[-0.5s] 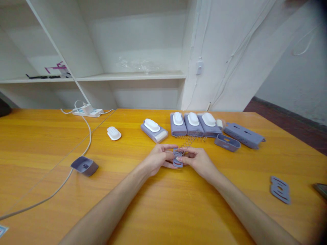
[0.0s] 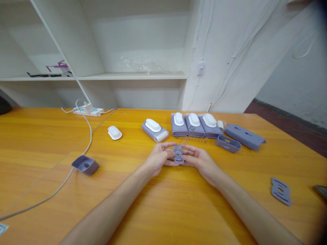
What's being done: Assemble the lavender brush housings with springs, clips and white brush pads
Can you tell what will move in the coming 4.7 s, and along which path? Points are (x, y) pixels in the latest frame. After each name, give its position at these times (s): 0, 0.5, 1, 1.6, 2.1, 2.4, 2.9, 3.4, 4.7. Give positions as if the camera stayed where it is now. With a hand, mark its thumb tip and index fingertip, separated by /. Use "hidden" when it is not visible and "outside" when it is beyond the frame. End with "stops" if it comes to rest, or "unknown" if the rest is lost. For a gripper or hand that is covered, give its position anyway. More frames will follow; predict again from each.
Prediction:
metal coil spring: (187, 138) (182, 142) (191, 144) (190, 144) (191, 144) (187, 141) (189, 140) (195, 145) (198, 149)
left hand: (179, 153)/(177, 144) (179, 159)/(179, 148) (180, 157)/(180, 144) (178, 154)/(177, 144) (178, 153)/(176, 144) (179, 153)/(177, 144) (178, 153)/(175, 147) (179, 151)/(175, 143) (175, 145)/(176, 142)
right hand: (182, 156)/(179, 146) (181, 161)/(177, 157) (183, 159)/(177, 151) (182, 156)/(181, 141) (181, 154)/(180, 148) (181, 155)/(180, 146) (185, 150)/(183, 145) (184, 150)/(183, 146) (186, 149)/(186, 146)

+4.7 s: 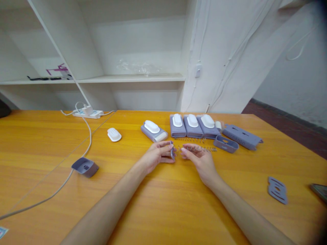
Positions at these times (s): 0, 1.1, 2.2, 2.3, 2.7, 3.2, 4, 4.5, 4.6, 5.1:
lavender slotted clip plate: (173, 152) (164, 141) (191, 125) (194, 120) (168, 127) (160, 120) (165, 121) (207, 157) (208, 157) (229, 136)
metal coil spring: (196, 150) (184, 142) (187, 140) (188, 138) (172, 140) (163, 133) (166, 134) (190, 156) (192, 157) (208, 145)
lavender end cap: (226, 144) (226, 144) (226, 144) (226, 144) (226, 144) (226, 143) (190, 148) (184, 144) stops
left hand: (173, 146)/(174, 143) (162, 136)/(163, 134) (168, 139)/(168, 140) (175, 145)/(174, 143) (177, 147)/(178, 147) (170, 141)/(169, 143) (172, 142)/(171, 144) (182, 157)/(182, 153) (184, 161)/(184, 158) (183, 160)/(183, 149)
right hand: (184, 150)/(184, 146) (197, 143)/(197, 143) (184, 152)/(181, 148) (183, 152)/(180, 148) (179, 156)/(176, 150) (201, 146)/(209, 136) (189, 152)/(185, 141) (182, 158)/(180, 146) (183, 157)/(179, 150) (204, 141)/(199, 146)

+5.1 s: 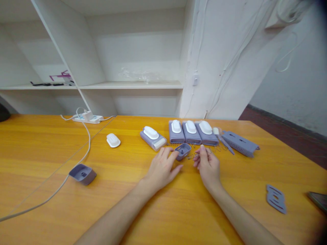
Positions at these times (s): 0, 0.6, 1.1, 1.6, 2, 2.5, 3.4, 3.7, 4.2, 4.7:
lavender slotted clip plate: (226, 144) (220, 146) (215, 151) (217, 154) (213, 155) (211, 156) (211, 153) (154, 131) (159, 137) (161, 130)
metal coil spring: (205, 152) (202, 152) (199, 155) (199, 155) (196, 156) (195, 157) (196, 154) (164, 140) (171, 144) (172, 141)
lavender end cap: (182, 151) (178, 156) (178, 156) (178, 157) (178, 157) (178, 157) (177, 156) (176, 149) (188, 149) (188, 149)
left hand: (181, 167)/(181, 156) (174, 164)/(177, 152) (174, 163)/(179, 151) (175, 164)/(180, 152) (176, 164)/(180, 152) (176, 164)/(181, 152) (180, 162)/(177, 151) (178, 155)/(170, 149) (179, 158)/(172, 146) (167, 149)/(160, 145)
right hand: (202, 148)/(197, 153) (191, 151)/(192, 152) (186, 153)/(189, 153) (185, 154)/(190, 153) (184, 155)/(187, 153) (183, 155)/(186, 154) (182, 155)/(187, 147) (183, 154)/(184, 150) (190, 151)/(186, 148) (191, 150)/(188, 148)

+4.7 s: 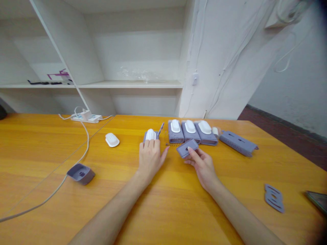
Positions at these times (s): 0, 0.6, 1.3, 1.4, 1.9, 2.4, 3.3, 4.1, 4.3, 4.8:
lavender slotted clip plate: (160, 130) (169, 151) (173, 145) (173, 145) (173, 146) (172, 146) (175, 150) (177, 152) (177, 150) (175, 149)
metal coil spring: (171, 140) (182, 149) (186, 149) (186, 149) (187, 152) (187, 154) (190, 152) (191, 152) (191, 152) (189, 154)
lavender end cap: (188, 149) (200, 150) (205, 150) (206, 150) (204, 151) (205, 151) (209, 149) stops
lavender housing with white brush pad: (151, 138) (148, 141) (158, 146) (157, 146) (162, 150) stops
left hand: (166, 149)/(159, 144) (146, 151)/(143, 138) (162, 157)/(155, 137) (162, 156)/(154, 136) (165, 162)/(160, 141) (163, 159)/(158, 140) (165, 164)/(162, 142) (165, 164)/(160, 141) stops
right hand: (190, 149)/(187, 147) (203, 146)/(199, 149) (210, 145)/(205, 144) (211, 145)/(206, 144) (208, 145)/(206, 141) (208, 145)/(204, 141) (214, 144)/(209, 146) (214, 144)/(209, 143) (216, 144)/(211, 144) (215, 144)/(210, 147)

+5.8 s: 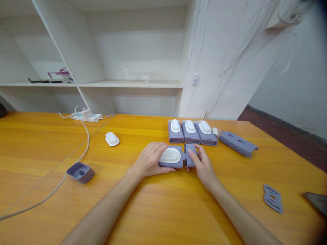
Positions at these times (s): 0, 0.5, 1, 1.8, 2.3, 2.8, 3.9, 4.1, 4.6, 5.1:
lavender end cap: (191, 156) (190, 157) (192, 159) (193, 160) (194, 162) (191, 161) (181, 174) (178, 167) (161, 148) (161, 140)
lavender housing with white brush pad: (170, 157) (169, 156) (170, 156) (172, 158) (175, 160) (176, 160) (171, 163) (169, 155) (160, 138) (161, 132)
left hand: (173, 171)/(171, 147) (172, 169)/(169, 146) (172, 171)/(171, 147) (175, 173)/(174, 149) (177, 174)/(176, 153) (179, 176)/(177, 153) (181, 185)/(182, 156) (178, 179)/(179, 152) (164, 153)/(159, 142) (161, 149)/(160, 147)
right hand: (189, 151)/(190, 146) (192, 151)/(188, 145) (186, 155)/(190, 149) (187, 154)/(189, 149) (188, 154)/(188, 150) (186, 152)/(186, 151) (184, 155)/(183, 149) (180, 157)/(178, 152) (183, 158)/(179, 154) (217, 147)/(216, 140)

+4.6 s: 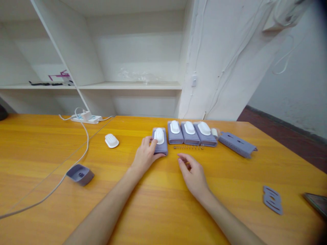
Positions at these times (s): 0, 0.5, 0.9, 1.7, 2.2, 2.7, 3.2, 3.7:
lavender end cap: (160, 149) (161, 142) (161, 139) stops
lavender housing with white brush pad: (159, 140) (161, 134) (161, 132) stops
left hand: (163, 154)/(158, 144) (161, 150)/(159, 148) (161, 151)/(161, 143) (162, 152)/(160, 148) (162, 151)/(160, 148) (150, 144)/(149, 144) (132, 142)/(124, 135) (136, 143)/(131, 139)
right hand: (182, 159)/(178, 155) (216, 148)/(216, 141) (215, 148)/(217, 141) (215, 149)/(221, 142) (215, 148)/(220, 142) (216, 148)/(222, 142) (225, 150)/(234, 144) (225, 150)/(233, 146)

